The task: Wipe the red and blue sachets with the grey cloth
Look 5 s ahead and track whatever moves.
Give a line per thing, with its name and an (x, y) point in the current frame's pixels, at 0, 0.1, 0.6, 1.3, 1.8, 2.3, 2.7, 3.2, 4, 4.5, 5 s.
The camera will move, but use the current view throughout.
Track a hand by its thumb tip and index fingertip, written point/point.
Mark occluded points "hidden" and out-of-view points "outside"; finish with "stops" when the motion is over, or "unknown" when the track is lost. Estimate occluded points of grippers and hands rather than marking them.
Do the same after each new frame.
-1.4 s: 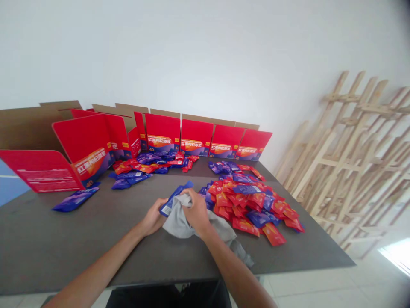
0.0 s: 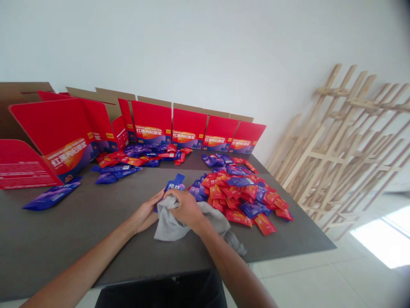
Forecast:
grey cloth: (183, 222) (185, 227) (184, 225) (189, 228) (194, 229) (189, 228) (188, 227) (188, 226) (180, 222) (181, 215) (183, 207)
blue sachet: (171, 191) (172, 190) (172, 189) (172, 181) (225, 155) (219, 157) hidden hidden hidden hidden hidden
red sachet: hidden hidden hidden hidden hidden hidden hidden (161, 156) (148, 198) (156, 194) (162, 190)
left hand: (168, 195)/(173, 187) (166, 194)/(171, 186) (166, 194)/(171, 187) (170, 180)/(177, 178) (223, 149)/(223, 149) unknown
right hand: (171, 206)/(163, 199) (165, 213)/(156, 207) (167, 210)/(159, 204) (161, 219)/(156, 212) (157, 222)/(160, 213) (160, 219)/(156, 211) (161, 218)/(157, 212) (162, 217)/(158, 209) (168, 195)/(168, 201) (176, 187)/(174, 191) (188, 188)/(188, 182)

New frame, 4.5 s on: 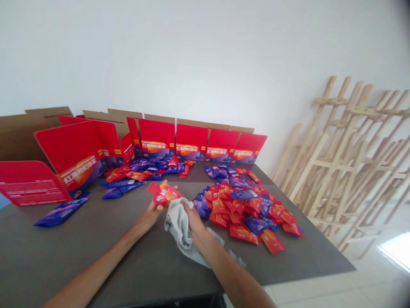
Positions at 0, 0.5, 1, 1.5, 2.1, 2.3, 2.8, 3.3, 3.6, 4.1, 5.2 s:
grey cloth: (183, 231) (185, 222) (180, 236) (180, 240) (181, 242) (179, 228) (177, 238) (180, 245) (178, 238) stops
red sachet: (159, 209) (165, 205) (169, 204) (166, 204) (166, 203) (173, 200) (168, 204) (159, 204) (157, 203) (172, 206) (171, 205)
right hand: (179, 201)/(176, 206) (190, 202)/(191, 196) (175, 221)/(166, 212) (173, 227)/(160, 220) (172, 230)/(159, 223) (182, 216)/(173, 206) (176, 223)/(165, 216) (170, 232)/(159, 226) (179, 217)/(172, 214) (176, 221)/(167, 215) (172, 225)/(161, 220)

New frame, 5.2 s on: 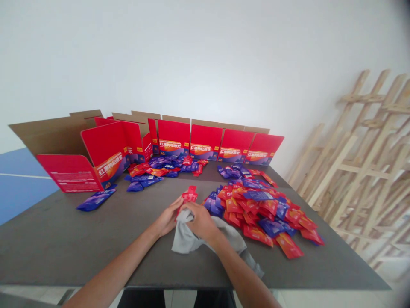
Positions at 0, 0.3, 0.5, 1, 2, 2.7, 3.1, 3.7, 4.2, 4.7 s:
grey cloth: (195, 234) (195, 221) (195, 229) (204, 237) (212, 239) (203, 239) (203, 238) (203, 236) (202, 235) (197, 225)
red sachet: (188, 200) (190, 198) (186, 200) (167, 199) (233, 167) hidden hidden hidden hidden hidden
red sachet: (156, 172) (156, 172) (156, 172) (156, 172) (156, 172) (155, 173) (160, 184) (160, 195) (176, 193) (192, 196)
left hand: (186, 200)/(191, 195) (187, 202)/(193, 195) (186, 200)/(191, 194) (162, 189)/(172, 188) (232, 162)/(233, 161) (161, 182)/(163, 173) (161, 187)/(167, 182) (156, 198)/(152, 189) (178, 196)/(177, 190) (191, 197)/(198, 199)
right hand: (188, 219)/(179, 213) (199, 208)/(193, 198) (193, 213)/(184, 205) (182, 225)/(175, 220) (178, 229)/(176, 219) (183, 225)/(177, 220) (182, 225)/(176, 220) (183, 223)/(178, 220) (185, 222)/(178, 217) (197, 210)/(189, 201)

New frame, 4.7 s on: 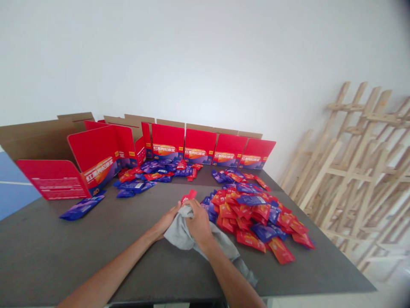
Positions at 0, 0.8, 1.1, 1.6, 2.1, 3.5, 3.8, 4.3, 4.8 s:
grey cloth: (190, 233) (188, 235) (189, 233) (191, 242) (190, 238) (190, 239) (193, 226) (189, 230) (190, 239)
red sachet: (186, 202) (186, 203) (185, 203) (179, 204) (178, 207) (184, 205) stops
left hand: (185, 203)/(192, 205) (183, 202)/(194, 205) (183, 203)/(193, 203) (177, 199)/(189, 199) (180, 201)/(187, 195) (182, 202)/(194, 204) (185, 206)/(195, 206) (183, 204)/(193, 204) (181, 202)/(192, 202)
right hand: (190, 216)/(182, 207) (186, 218)/(179, 212) (189, 216)/(182, 208) (179, 228)/(170, 226) (187, 221)/(177, 215) (186, 222)/(177, 216) (197, 208)/(192, 202) (193, 213)/(186, 205) (184, 222)/(177, 216)

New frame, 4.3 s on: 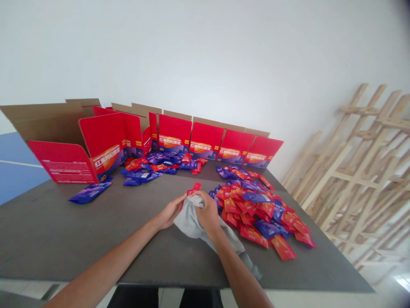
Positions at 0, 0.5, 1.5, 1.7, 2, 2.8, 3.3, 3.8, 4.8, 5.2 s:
grey cloth: (194, 221) (194, 230) (200, 234) (199, 235) (207, 237) (200, 233) (200, 233) (200, 233) (194, 231) (198, 234)
red sachet: (192, 194) (190, 195) (190, 185) hidden hidden hidden hidden hidden hidden hidden
blue sachet: hidden hidden (135, 181) (135, 181) (135, 181) (135, 181) (153, 191) (170, 189) (184, 198) (185, 199)
left hand: (189, 196)/(198, 196) (187, 193)/(197, 195) (192, 183)/(194, 178) unknown
right hand: (198, 204)/(192, 196) (189, 213)/(182, 206) (184, 219)/(177, 214) (183, 220)/(177, 214) (181, 217)/(175, 208) (183, 218)/(177, 214) (184, 218)/(178, 214) (184, 217)/(178, 213) (187, 214)/(180, 207) (183, 220)/(176, 214)

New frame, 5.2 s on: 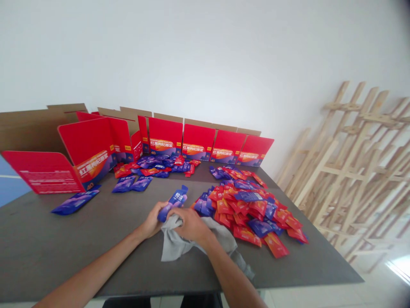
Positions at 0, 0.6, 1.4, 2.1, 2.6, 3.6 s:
grey cloth: (191, 239) (188, 236) (185, 227) (185, 224) (187, 224) (195, 242)
blue sachet: (173, 204) (172, 203) (180, 198) (181, 199) (181, 200) (225, 168)
left hand: (171, 204)/(179, 201) (171, 202)/(177, 203) (176, 203)/(187, 203) (176, 206)/(185, 203) (176, 206)/(184, 203) (230, 168)/(218, 164)
right hand: (175, 225)/(167, 219) (177, 223)/(167, 216) (185, 211)/(178, 203) (187, 208)/(182, 200) (189, 207)/(184, 198) (170, 227)/(165, 216)

